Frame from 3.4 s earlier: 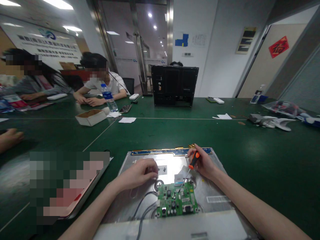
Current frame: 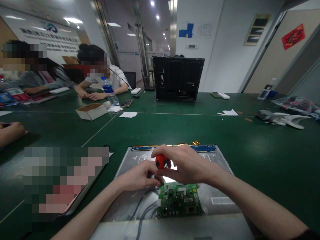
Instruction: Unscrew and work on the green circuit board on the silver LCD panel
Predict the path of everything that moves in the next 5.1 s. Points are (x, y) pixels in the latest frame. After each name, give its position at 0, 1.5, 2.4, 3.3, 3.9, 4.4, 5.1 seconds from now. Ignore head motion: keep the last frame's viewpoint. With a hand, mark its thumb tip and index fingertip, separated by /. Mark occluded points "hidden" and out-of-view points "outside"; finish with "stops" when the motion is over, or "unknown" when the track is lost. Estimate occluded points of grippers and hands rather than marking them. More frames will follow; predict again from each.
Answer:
orange and black screwdriver: (161, 163) (159, 166) (159, 166) (161, 165) (163, 166) (162, 169) (163, 174)
right hand: (158, 172)/(151, 159) (156, 176)/(150, 163) (156, 177)/(149, 162) (162, 171)/(150, 160) (161, 171)/(153, 163) (162, 177)/(150, 164) (166, 176)/(152, 170)

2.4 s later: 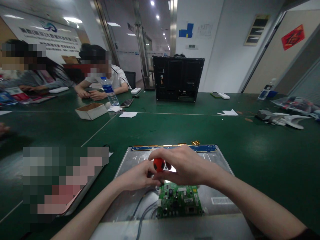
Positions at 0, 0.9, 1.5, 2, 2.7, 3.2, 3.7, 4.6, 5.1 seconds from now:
orange and black screwdriver: (159, 165) (162, 165) (163, 165) (162, 168) (163, 173) (164, 172) (164, 172) (165, 172) (165, 175)
right hand: (156, 176)/(150, 162) (162, 171)/(150, 159) (162, 171)/(153, 163) (163, 176)/(151, 164) (166, 175)/(153, 169) (166, 176)/(156, 171) (161, 177)/(160, 171) (166, 176)/(159, 172) (169, 179)/(161, 174)

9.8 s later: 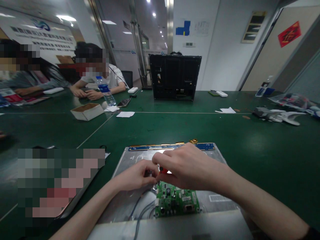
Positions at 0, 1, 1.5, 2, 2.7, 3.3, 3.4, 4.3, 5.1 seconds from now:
right hand: (159, 175)/(159, 168) (165, 175)/(159, 172) (165, 180)/(159, 174) (163, 175)/(163, 168) (166, 179)/(161, 173) (166, 177)/(161, 171) (168, 177)/(160, 172) (161, 173)/(159, 168) (161, 175)/(161, 171)

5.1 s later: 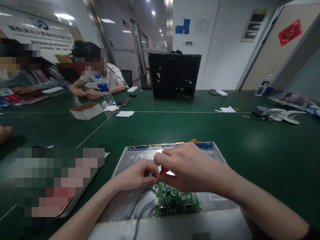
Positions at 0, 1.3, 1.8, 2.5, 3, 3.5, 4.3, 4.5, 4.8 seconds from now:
right hand: (161, 175)/(161, 170) (160, 178)/(159, 171) (160, 172)/(160, 167) (160, 175)/(159, 169) (157, 172)/(155, 168) (155, 172)/(160, 166) (160, 169)/(161, 163) (160, 173)/(161, 164) (156, 168)/(162, 164)

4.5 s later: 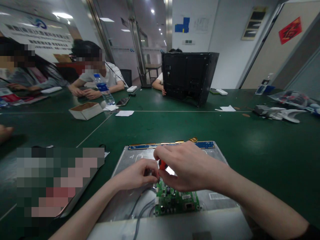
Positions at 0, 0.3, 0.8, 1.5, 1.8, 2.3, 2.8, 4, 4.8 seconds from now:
right hand: (160, 173)/(160, 164) (156, 168)/(162, 164) (154, 170)/(162, 163) (160, 170)/(159, 165) (155, 173)/(159, 164) (154, 175)/(157, 163) (152, 181)/(158, 166) (156, 170)/(159, 165) (160, 171)/(158, 166)

